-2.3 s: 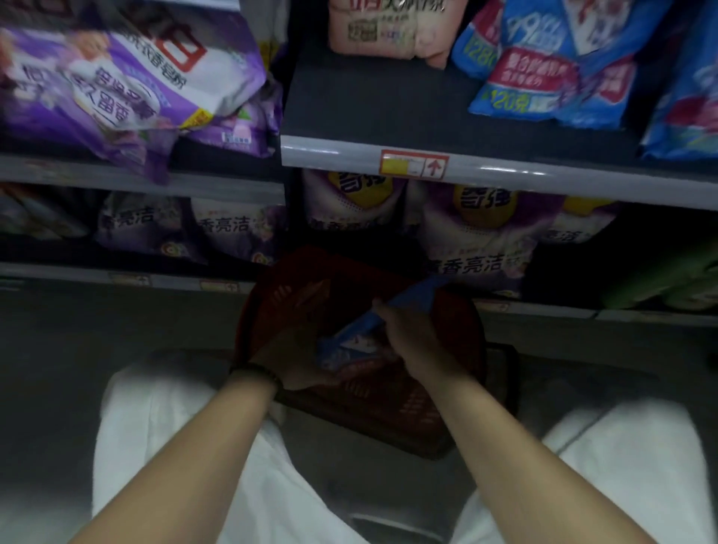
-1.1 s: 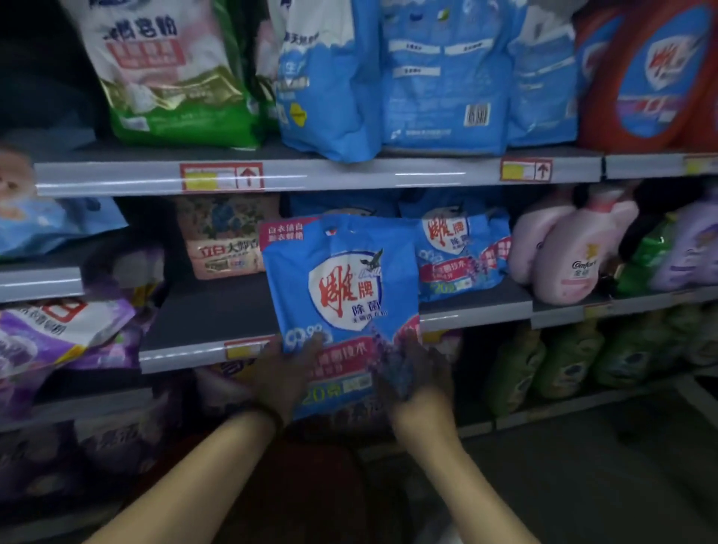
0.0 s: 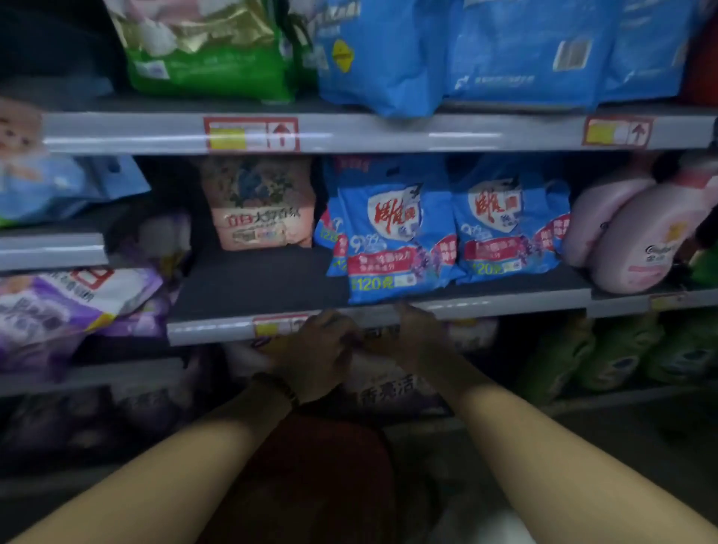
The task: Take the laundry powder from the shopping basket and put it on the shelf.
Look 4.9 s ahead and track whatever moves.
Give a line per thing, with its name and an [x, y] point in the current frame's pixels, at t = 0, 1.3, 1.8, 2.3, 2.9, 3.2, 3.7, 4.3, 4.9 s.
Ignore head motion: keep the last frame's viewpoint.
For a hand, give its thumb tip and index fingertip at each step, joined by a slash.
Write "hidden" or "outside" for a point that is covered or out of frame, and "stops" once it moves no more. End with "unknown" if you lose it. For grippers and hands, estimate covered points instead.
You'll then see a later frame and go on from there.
pink laundry powder bag: hidden [268, 513] [278, 512] [287, 511] [276, 455] [244, 428] [286, 368] [268, 253] [257, 270]

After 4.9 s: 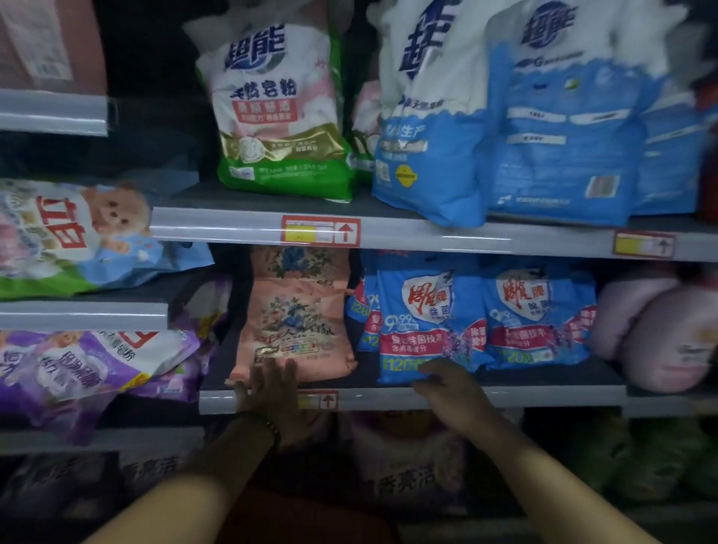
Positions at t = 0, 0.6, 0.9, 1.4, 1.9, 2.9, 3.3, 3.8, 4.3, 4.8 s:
blue laundry powder bag: [536, 312] [540, 310] [529, 310] [515, 305] [545, 295] [558, 306] [555, 314] stops
left hand: [327, 408]/[289, 359] [535, 361]/[526, 346] [542, 349]/[522, 337] [525, 344]/[515, 337] [547, 340]/[535, 329] [491, 378]/[501, 358] [411, 373]/[423, 336] [409, 351]/[421, 315] [292, 360]/[281, 348] [274, 349]/[249, 342]
right hand: [417, 387]/[421, 375] [569, 364]/[580, 360] [571, 344]/[594, 341] [555, 340]/[569, 330] [587, 339]/[607, 318] [537, 362]/[552, 343] [439, 355]/[475, 308] [431, 346]/[468, 308] [362, 350]/[373, 333] [316, 341]/[339, 344]

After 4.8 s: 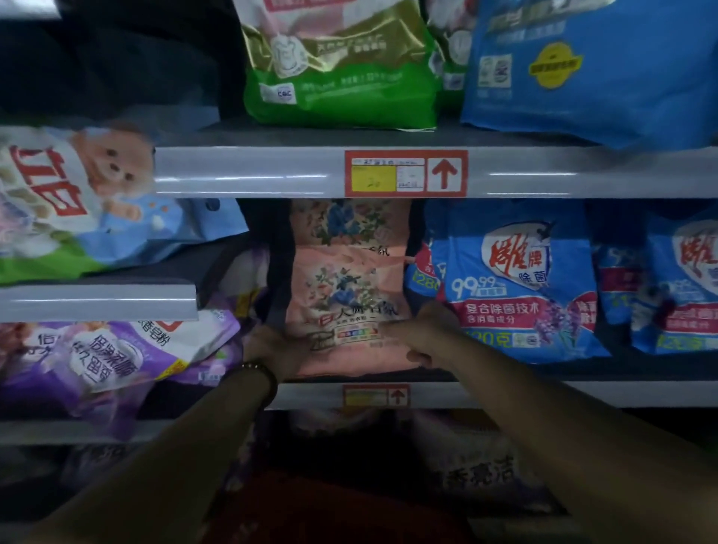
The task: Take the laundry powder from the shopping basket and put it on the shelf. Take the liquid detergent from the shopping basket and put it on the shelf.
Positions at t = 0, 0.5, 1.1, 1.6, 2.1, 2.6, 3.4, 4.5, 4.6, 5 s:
pink laundry powder bag: [348, 308] [355, 273] [351, 253] [352, 251] [351, 252] [376, 251] hidden hidden hidden hidden
left hand: [327, 335]/[295, 324] [314, 312]/[307, 294] [351, 332]/[340, 303] [352, 329]/[344, 298] [352, 333]/[345, 305] [429, 340]/[429, 321] outside outside outside outside
right hand: [379, 325]/[408, 329] [387, 300]/[399, 294] [356, 333]/[369, 301] [349, 326]/[369, 298] [356, 336]/[375, 311] [475, 280]/[460, 263] outside outside outside outside

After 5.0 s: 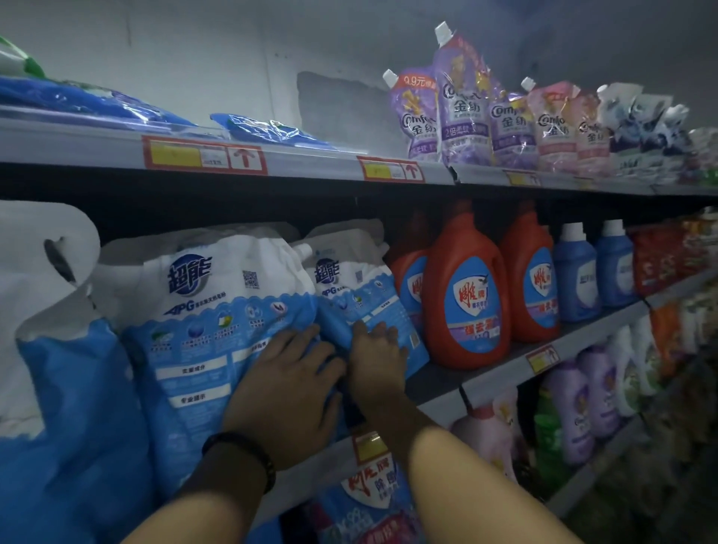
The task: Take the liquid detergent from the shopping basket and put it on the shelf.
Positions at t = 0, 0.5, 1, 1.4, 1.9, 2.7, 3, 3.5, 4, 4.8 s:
blue and white detergent pouch: [361, 305] [365, 298] [384, 313] [372, 306] [372, 306] [369, 300] [372, 300] [311, 297] stops
blue and white detergent pouch: [219, 359] [219, 359] [219, 359] [219, 359] [219, 359] [219, 359] [219, 359] [231, 350] [349, 327] [382, 317]
left hand: [340, 394]/[334, 374] [338, 399]/[331, 358] [340, 408]/[341, 365] [342, 407]/[342, 371] [343, 411]/[340, 381] [341, 405]/[337, 370] [310, 436]/[315, 377] [296, 478]/[193, 392] unknown
right hand: [359, 353]/[363, 325] [393, 309]/[390, 299] [407, 322]/[405, 330] [379, 311]/[393, 299] [356, 358]/[426, 323] [359, 352]/[388, 328] [332, 357]/[344, 341] [260, 428]/[286, 395] [345, 423]/[406, 398] [353, 407]/[367, 335]

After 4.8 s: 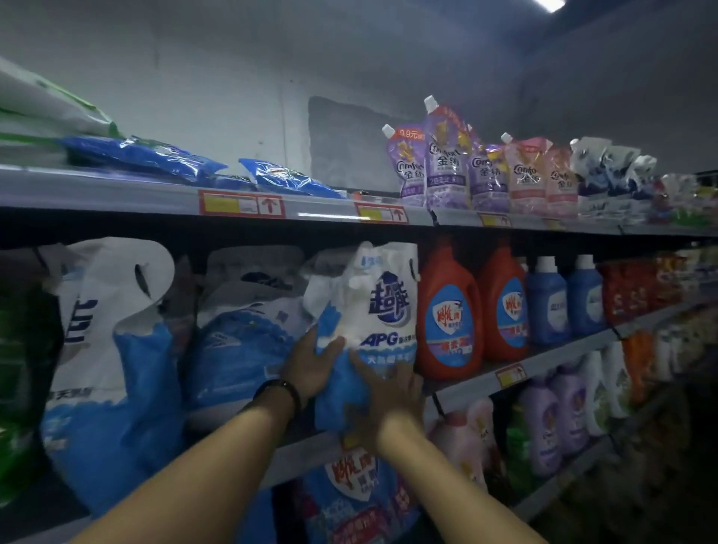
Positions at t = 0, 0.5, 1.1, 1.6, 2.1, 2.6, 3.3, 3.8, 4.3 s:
blue and white detergent pouch: [241, 353] [241, 353] [241, 353] [241, 353] [243, 353] [229, 360] [259, 343] [233, 360] [234, 342]
left hand: [342, 337]/[339, 332] [363, 402]/[329, 345] [356, 398]/[333, 362] [269, 410]/[251, 380] [250, 410]/[214, 362] [263, 420]/[213, 356] [238, 412]/[254, 400] [268, 387]/[226, 355] [220, 376]/[214, 369]
right hand: [340, 401]/[355, 345] [352, 393]/[391, 330] [370, 392]/[395, 329] [337, 390]/[346, 381] [265, 365]/[297, 369] [230, 361]/[257, 372] [227, 377]/[246, 364] [251, 400]/[293, 342] [240, 400]/[272, 336]

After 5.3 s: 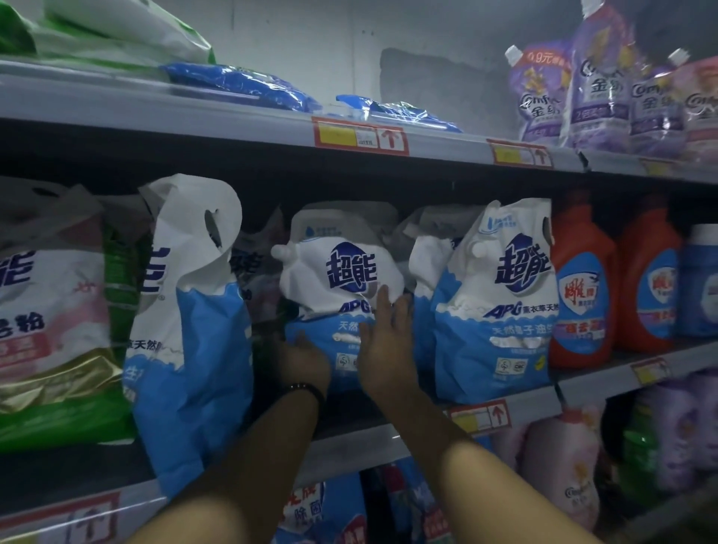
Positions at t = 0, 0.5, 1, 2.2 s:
blue and white detergent pouch: [188, 334] [188, 334] [188, 334] [257, 313]
left hand: [300, 334]/[286, 338] [361, 403]/[343, 330] [352, 424]/[361, 408] [237, 418]/[196, 344]
right hand: [364, 322]/[386, 284] [361, 401]/[367, 322] [351, 383]/[354, 342] [261, 356]/[303, 330]

